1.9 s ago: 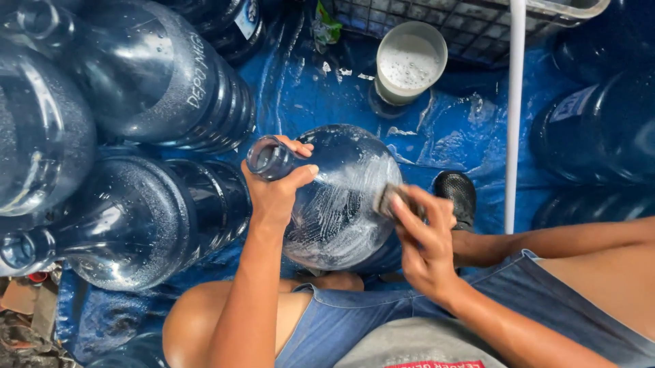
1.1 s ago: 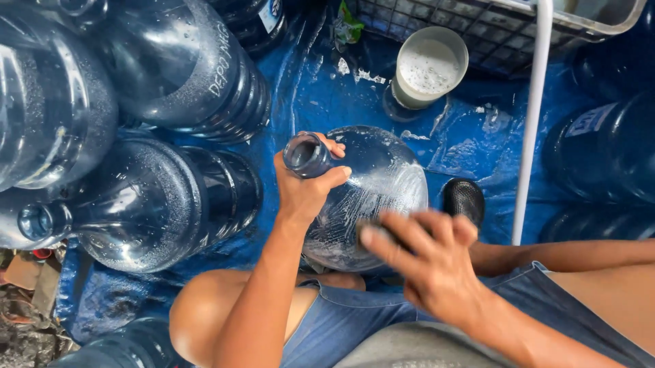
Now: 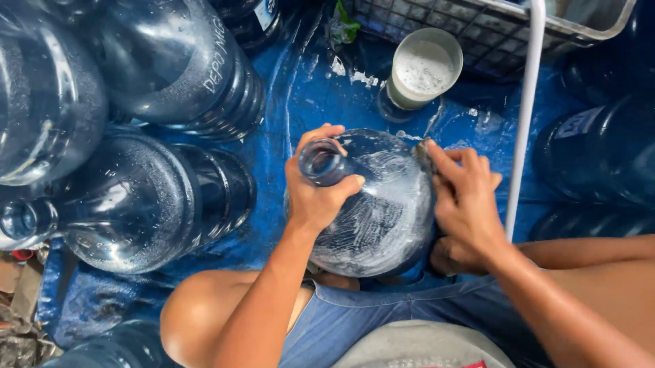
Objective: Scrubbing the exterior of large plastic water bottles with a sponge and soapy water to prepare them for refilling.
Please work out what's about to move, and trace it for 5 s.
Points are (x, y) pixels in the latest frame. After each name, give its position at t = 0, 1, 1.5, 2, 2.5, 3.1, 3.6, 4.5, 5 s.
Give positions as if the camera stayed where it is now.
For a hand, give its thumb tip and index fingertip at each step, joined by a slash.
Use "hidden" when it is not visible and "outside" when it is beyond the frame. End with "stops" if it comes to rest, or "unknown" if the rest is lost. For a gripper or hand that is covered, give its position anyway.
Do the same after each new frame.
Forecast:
large blue water bottle with red label: (368, 204) (350, 187) (357, 165) (346, 165) (338, 172) (346, 177) (360, 185) (356, 184) (345, 176)
dark soapy scrubbing sponge: (425, 157) (393, 193) (439, 73) (377, 110) (367, 141) (378, 174) (410, 137) (403, 148) (406, 179)
left hand: (361, 179)/(345, 160) (333, 164)/(313, 146) (309, 167)/(292, 115) (295, 121)/(280, 123) (300, 131)/(281, 127) (320, 141)/(309, 130) (344, 154)/(327, 144) (338, 149)/(318, 139) (311, 144)/(291, 136)
right hand: (437, 186)/(423, 150) (413, 203)/(396, 180) (448, 78)/(447, 72) (396, 123)/(391, 96) (394, 162)/(373, 145) (413, 207)/(376, 170) (426, 158)/(408, 137) (411, 172)/(402, 149) (407, 198)/(412, 175)

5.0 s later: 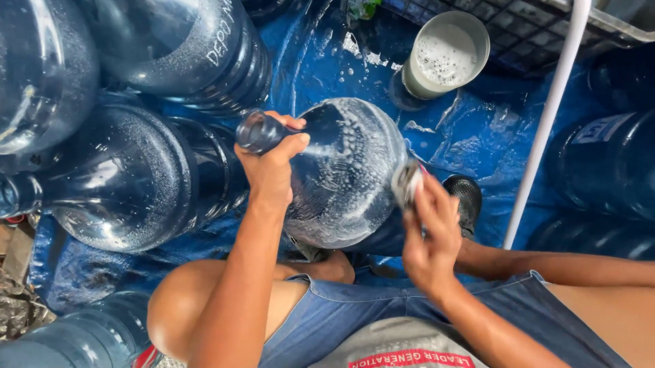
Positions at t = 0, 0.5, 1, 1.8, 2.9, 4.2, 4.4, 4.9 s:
large blue water bottle with red label: (343, 176) (352, 176) (369, 162) (369, 166) (365, 163) (358, 158) (354, 156) (350, 172)
dark soapy scrubbing sponge: (407, 184) (410, 206) (438, 178) (431, 160) (448, 180) (448, 151) (427, 129) (457, 83)
left hand: (309, 139)/(287, 129) (301, 141)/(275, 136) (317, 155)/(286, 138) (321, 170)/(294, 147) (316, 166)/(291, 145) (308, 155)/(277, 135) (314, 158)/(282, 139) (327, 171)/(304, 143)
right hand: (407, 204)/(415, 182) (412, 228)/(416, 203) (430, 198)/(448, 172) (426, 182)/(442, 153) (436, 195)/(450, 173) (442, 161)/(447, 139) (430, 151)/(435, 126) (460, 104)/(450, 79)

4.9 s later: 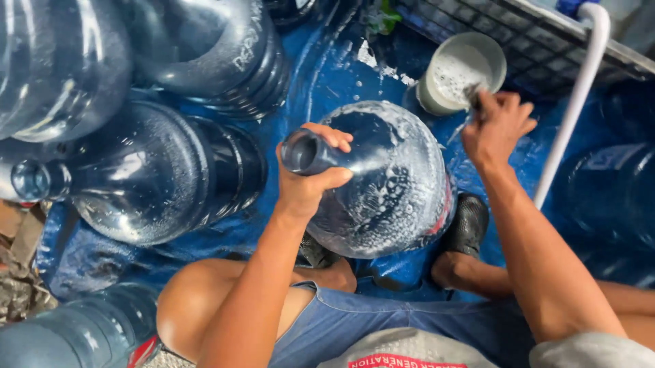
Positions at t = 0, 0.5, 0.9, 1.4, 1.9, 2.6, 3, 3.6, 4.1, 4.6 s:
large blue water bottle with red label: (374, 179) (375, 155) (385, 169) (390, 165) (395, 163) (369, 147) (373, 160) (370, 165) (369, 164) (369, 175)
dark soapy scrubbing sponge: (475, 99) (446, 62) (384, 125) (456, 131) (428, 175) (416, 198) (403, 210) (421, 165) (429, 172) (417, 174)
left hand: (350, 176)/(331, 149) (359, 149)/(335, 113) (383, 153)/(354, 131) (383, 140)/(350, 129) (373, 141)/(345, 127) (316, 123)/(289, 123) (335, 147)/(308, 134) (350, 149)/(325, 133) (335, 150)/(311, 132) (349, 154)/(323, 134)
right hand: (476, 120)/(468, 96) (455, 64)/(461, 58) (411, 156)/(395, 121) (446, 176)/(438, 138) (444, 220)/(435, 187) (402, 211)/(421, 193) (419, 226)/(398, 210) (431, 205)/(411, 176) (431, 204)/(425, 188) (439, 208)/(423, 182)

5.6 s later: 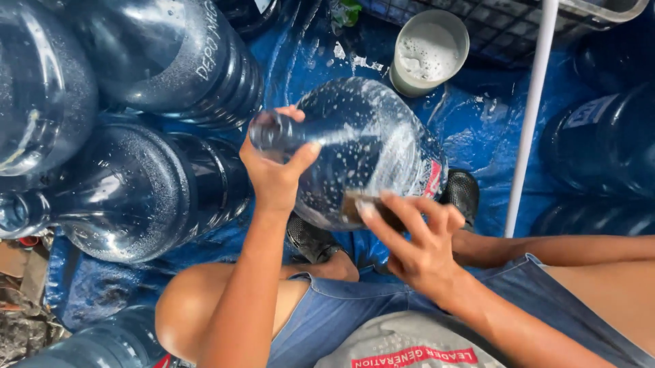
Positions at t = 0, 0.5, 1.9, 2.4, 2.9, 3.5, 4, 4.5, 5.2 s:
large blue water bottle with red label: (356, 155) (348, 157) (344, 164) (343, 158) (340, 157) (351, 163) (348, 160) (348, 162) (348, 150)
dark soapy scrubbing sponge: (366, 209) (377, 207) (417, 182) (423, 191) (436, 182) (428, 167) (416, 161) (418, 168) (428, 186)
left hand: (325, 149)/(299, 126) (301, 129)/(278, 126) (290, 139)/(262, 133) (278, 134)/(252, 131) (270, 139)/(244, 137) (293, 137)/(268, 136) (292, 133)/(265, 130) (298, 135)/(271, 130) (276, 127)/(251, 131)
right hand: (398, 226)/(367, 204) (409, 223)/(379, 198) (410, 202)/(422, 174) (405, 205)/(422, 184) (418, 193)/(431, 175) (418, 183)/(431, 159) (413, 185)/(427, 158) (409, 190)/(426, 158) (409, 200)/(425, 179)

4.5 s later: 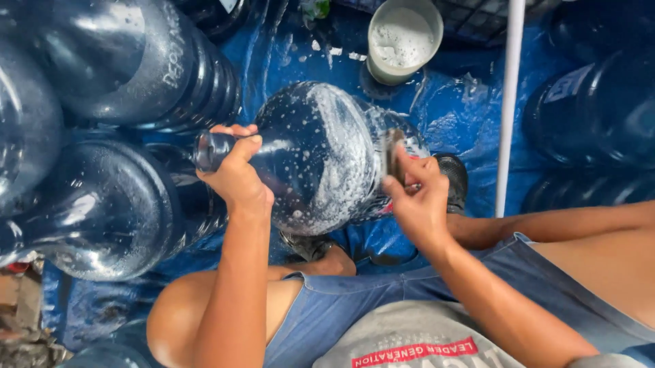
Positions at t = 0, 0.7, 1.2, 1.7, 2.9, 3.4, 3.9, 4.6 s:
large blue water bottle with red label: (319, 158) (319, 146) (313, 141) (308, 138) (317, 151) (320, 151) (316, 156) (308, 159)
dark soapy scrubbing sponge: (394, 156) (409, 174) (409, 182) (386, 187) (370, 150) (384, 134) (372, 151) (363, 122)
left hand: (264, 136)/(234, 134) (241, 131)/(215, 137) (233, 126)/(205, 147) (227, 123)/(199, 145) (242, 133)/(214, 141) (259, 136)/(226, 135) (250, 122)/(218, 134) (230, 128)/(206, 141)
right hand: (387, 180)/(402, 146) (391, 189)/(405, 167) (396, 197)/(413, 170) (383, 210)/(389, 183) (373, 173)/(384, 138) (388, 162)/(393, 126) (380, 175)/(385, 139) (372, 142)/(371, 109)

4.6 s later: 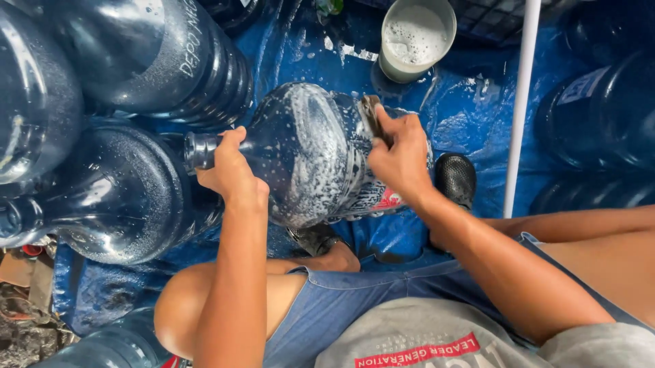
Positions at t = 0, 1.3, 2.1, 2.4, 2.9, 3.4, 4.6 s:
large blue water bottle with red label: (317, 155) (324, 162) (323, 171) (316, 179) (335, 153) (341, 153) (330, 173)
dark soapy scrubbing sponge: (372, 120) (374, 182) (368, 120) (361, 203) (374, 196) (384, 181) (389, 143)
left hand: (242, 122)/(218, 135) (256, 136)/(238, 134) (261, 135)/(234, 126) (249, 117)/(216, 135) (262, 138)/(238, 127) (268, 135)/(246, 126) (269, 116)/(246, 126)
right hand: (381, 140)/(381, 108) (377, 203)/(380, 164) (385, 139)/(370, 110) (388, 214)/(363, 191) (401, 218)/(375, 187) (386, 210)/(385, 163) (384, 163)/(385, 128)

